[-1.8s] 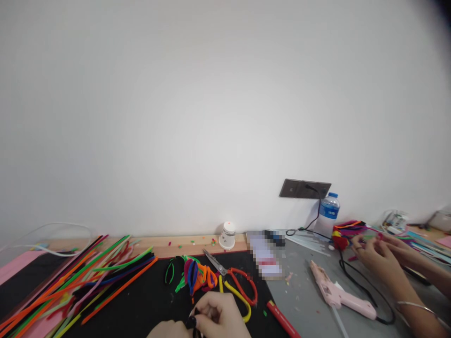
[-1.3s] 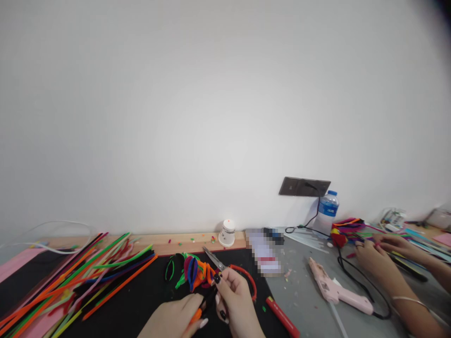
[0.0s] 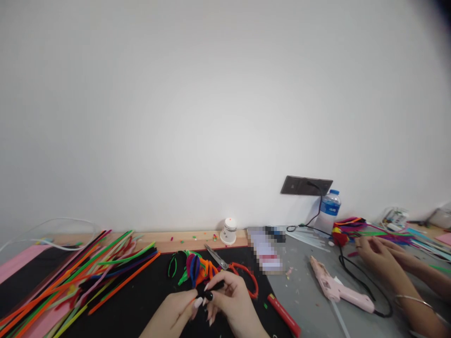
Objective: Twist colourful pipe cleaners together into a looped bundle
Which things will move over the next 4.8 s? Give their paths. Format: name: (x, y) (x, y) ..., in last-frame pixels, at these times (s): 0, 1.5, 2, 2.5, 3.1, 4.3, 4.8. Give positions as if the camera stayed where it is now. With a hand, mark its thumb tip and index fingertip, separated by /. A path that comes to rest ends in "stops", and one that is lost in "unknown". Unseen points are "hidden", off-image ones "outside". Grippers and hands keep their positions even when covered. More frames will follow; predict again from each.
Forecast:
orange and black pipe cleaner bundle: (201, 293) (201, 290) (206, 290) (205, 290) (202, 291) (200, 304) (198, 311)
left hand: (202, 295)/(199, 321) (199, 289)/(196, 309) (204, 297)/(205, 310) (193, 294)/(199, 307) (201, 287)/(195, 311) unknown
right hand: (206, 293)/(209, 288) (204, 294)/(209, 299) (207, 285)/(215, 294) (209, 284)/(215, 297) (210, 294)/(210, 308) (208, 304)/(200, 304) (206, 309)/(204, 317)

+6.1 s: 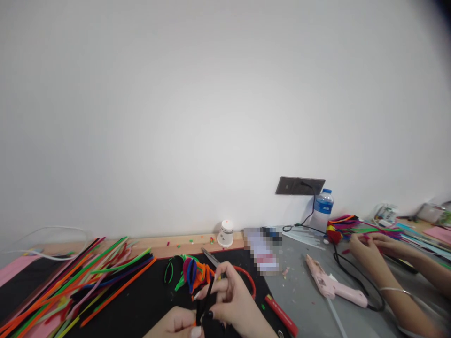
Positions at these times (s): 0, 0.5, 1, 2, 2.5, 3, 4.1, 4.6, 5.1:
orange and black pipe cleaner bundle: (199, 315) (201, 309) (203, 308) (196, 297) (197, 303) (203, 307) (203, 302) (204, 307) (203, 298)
right hand: (205, 318)/(210, 285) (206, 309)/(207, 305) (209, 290)/(213, 299) (208, 298)/(206, 298) (216, 287)/(210, 290) (207, 293)/(211, 294) (205, 300)/(211, 293) (207, 305)/(217, 298) (210, 295)/(215, 291)

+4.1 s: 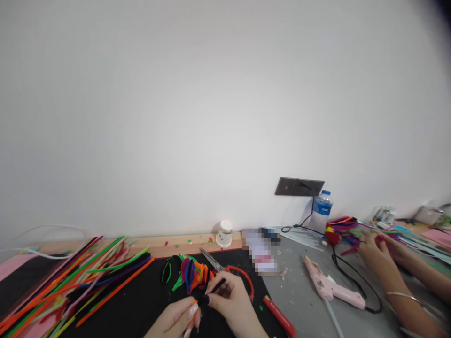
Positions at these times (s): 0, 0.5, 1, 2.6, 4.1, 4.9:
orange and black pipe cleaner bundle: (199, 302) (201, 307) (200, 298) (195, 314) (194, 299) (197, 313)
right hand: (202, 300)/(208, 294) (204, 305)/(214, 299) (207, 295)/(212, 292) (199, 310)/(199, 319) (208, 300)/(207, 285) (207, 313)/(208, 313)

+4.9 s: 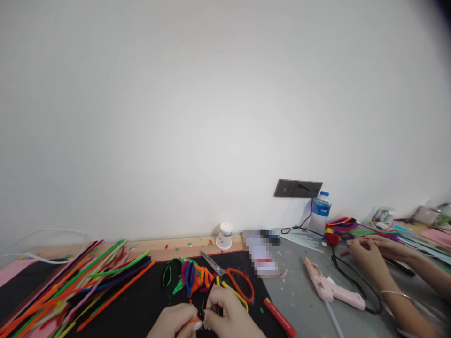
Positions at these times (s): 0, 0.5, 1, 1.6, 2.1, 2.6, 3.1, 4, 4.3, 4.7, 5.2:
orange and black pipe cleaner bundle: (198, 317) (192, 294) (192, 298) (190, 299) (193, 300) (192, 307) (194, 308) (190, 301) (192, 303) (188, 296) (186, 293)
right hand: (208, 317)/(209, 317) (206, 292)/(211, 291) (201, 311)/(203, 306) (201, 296)/(206, 299) (207, 291)/(211, 295) (206, 292)/(212, 296) (206, 290)/(212, 294) (203, 296)/(210, 291) (212, 289)/(216, 303) (211, 296)/(215, 296) (204, 317)/(195, 316)

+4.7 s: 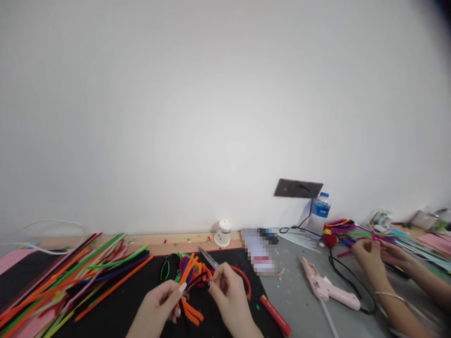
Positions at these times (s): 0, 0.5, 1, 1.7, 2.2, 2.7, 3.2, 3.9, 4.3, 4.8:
orange and black pipe cleaner bundle: (185, 290) (184, 288) (185, 292) (191, 305) (189, 300) (190, 298) (191, 304) (188, 303) (184, 302) (188, 309)
left hand: (189, 285)/(181, 305) (187, 283)/(180, 304) (189, 284)/(178, 307) (200, 304)/(184, 322) (197, 297)/(183, 315) (196, 294)/(186, 312) (201, 303)/(188, 319) (196, 301)/(185, 316) (192, 296)/(179, 313) (198, 307)/(183, 323)
right hand: (209, 291)/(212, 291) (201, 311)/(192, 309) (207, 287)/(209, 297) (212, 277)/(212, 290) (217, 281)/(219, 291) (217, 271)/(217, 284) (216, 271)/(217, 286) (209, 286)/(212, 296) (218, 272)/(222, 282) (205, 295)/(212, 300)

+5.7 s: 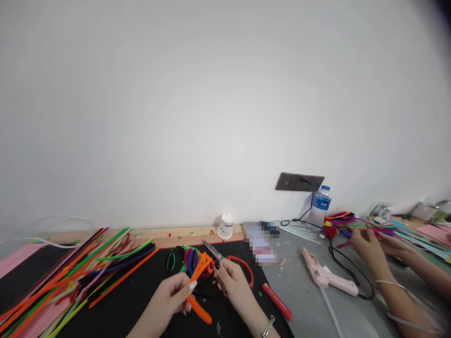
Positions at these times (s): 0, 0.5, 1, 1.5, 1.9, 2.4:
left hand: (198, 281)/(187, 299) (196, 276)/(189, 287) (194, 274)/(186, 286) (196, 279)/(195, 284) (192, 275)/(187, 292) (201, 286)/(195, 301)
right hand: (216, 265)/(217, 282) (212, 278)/(215, 291) (212, 277)/(216, 288) (211, 280)/(210, 289) (207, 278)/(210, 290) (202, 279)/(205, 285)

